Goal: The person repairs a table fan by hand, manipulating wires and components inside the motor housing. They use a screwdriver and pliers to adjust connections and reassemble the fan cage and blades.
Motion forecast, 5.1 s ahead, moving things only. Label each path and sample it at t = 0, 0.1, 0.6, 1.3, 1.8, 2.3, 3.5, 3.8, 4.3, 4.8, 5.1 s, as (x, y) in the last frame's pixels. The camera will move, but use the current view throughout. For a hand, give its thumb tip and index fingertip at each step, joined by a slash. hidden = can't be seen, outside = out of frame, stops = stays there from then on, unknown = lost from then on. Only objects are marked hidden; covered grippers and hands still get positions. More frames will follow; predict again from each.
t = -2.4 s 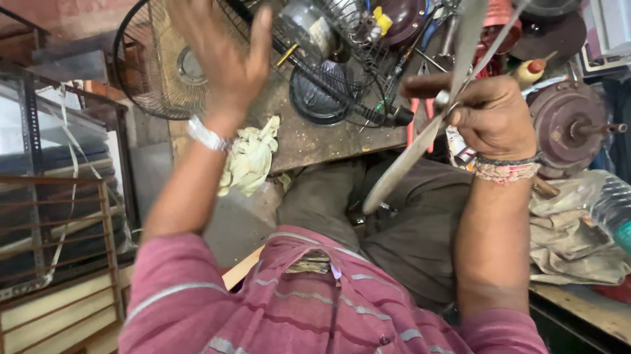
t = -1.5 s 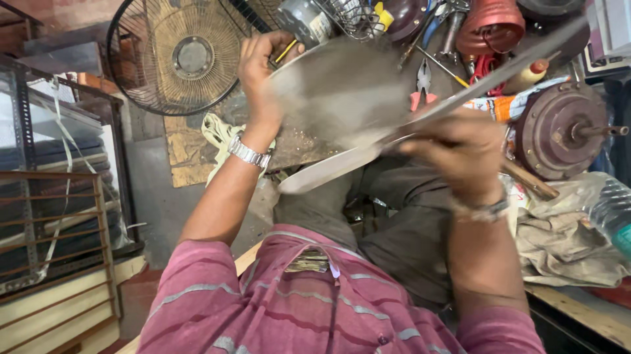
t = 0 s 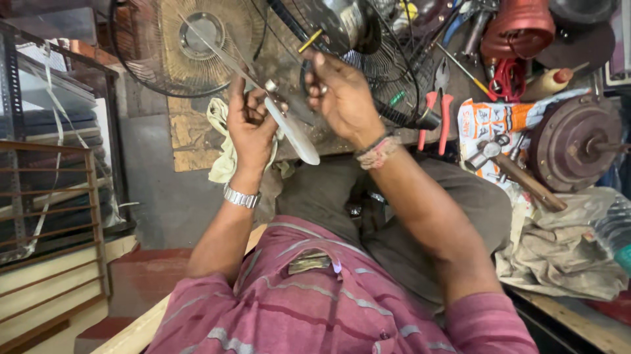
silver metal fan blade: (264, 95) (262, 91) (263, 89) (286, 77) (293, 71) (285, 62) (280, 62) (271, 61) (264, 62) (270, 52) (279, 50)
fan motor with black rear cage: (345, 29) (343, 29) (344, 29) (340, 26) (340, 26) (340, 26) (340, 26) (347, 32) (340, 42) stops
left hand: (281, 108)/(242, 70) (278, 108)/(238, 69) (274, 105)/(237, 64) (291, 96)/(259, 53) (287, 74)/(289, 67) (269, 58)/(286, 69) (286, 79)/(270, 48) (278, 79)/(267, 49) (267, 82)/(271, 73) (273, 70)/(272, 47) (283, 72)/(278, 46)
right hand: (320, 62)/(302, 56) (315, 55)/(295, 48) (312, 57)/(300, 52) (375, 169)/(373, 151) (402, 104)/(421, 87) (326, 125)/(325, 99) (390, 121)/(446, 18) (348, 145)/(386, 70) (324, 158)/(371, 92) stops

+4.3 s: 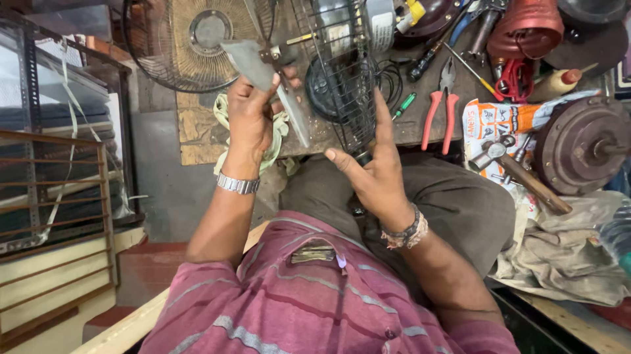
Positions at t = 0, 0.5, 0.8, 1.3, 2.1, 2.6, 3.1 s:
silver metal fan blade: (270, 59) (277, 49) (285, 47) (293, 44) (293, 45) (289, 48) (287, 47)
left hand: (273, 78)/(277, 70) (279, 67)/(278, 44) (289, 69)/(285, 43) (298, 67)/(285, 34) (295, 67)/(284, 36) (287, 64)/(279, 40) (287, 63)/(280, 37)
right hand: (327, 154)/(375, 90) (327, 154)/(376, 91) (327, 155)/(376, 92) (327, 157)/(376, 93) (328, 161)/(375, 91) (368, 157)/(387, 98) (497, 86)/(503, 83)

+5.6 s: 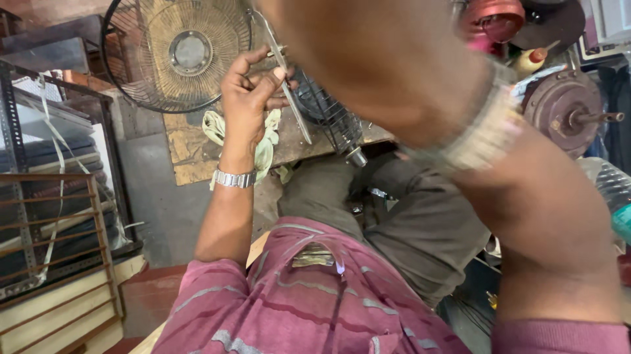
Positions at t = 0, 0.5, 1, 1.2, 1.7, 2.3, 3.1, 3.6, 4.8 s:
silver metal fan blade: (277, 57) (279, 50) (271, 55) (266, 58) (255, 65) (259, 60) (281, 50) stops
black-handled screwdriver: hidden (471, 27) (587, 43) (454, 49) (404, 69) (401, 69) (401, 69) (401, 69) hidden
orange-handled screwdriver: hidden hidden hidden hidden hidden hidden (471, 77) hidden (348, 53)
red cone-shaped canopy: (493, 18) (493, 18) (493, 18) (493, 18) (493, 18) (491, 18) (460, 25) stops
left hand: (278, 72)/(268, 49) (280, 68)/(268, 46) (273, 71)/(263, 47) (270, 74)/(259, 50) (256, 81)/(249, 66) (262, 81)/(255, 58) (283, 71)/(272, 48) (284, 68)/(274, 45) (279, 69)/(268, 45)

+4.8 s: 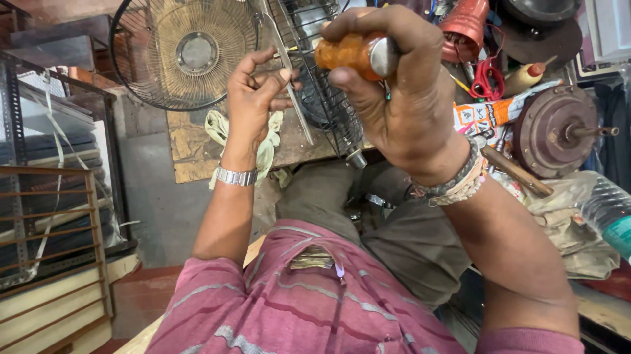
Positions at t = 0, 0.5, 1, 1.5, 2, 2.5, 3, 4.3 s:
silver metal fan blade: (285, 57) (284, 57) (282, 58) (279, 60) (280, 59) (280, 53) (290, 95) (288, 87)
orange-handled screwdriver: (353, 55) (351, 49) hidden hidden hidden (331, 57) (340, 65) hidden
right hand: (330, 77)/(371, 29) (327, 92)/(309, 50) (346, 82)/(302, 65) (356, 90)/(328, 83) (349, 90)/(319, 87) (328, 87)/(288, 66) (312, 88)/(287, 50) (321, 88)/(294, 53)

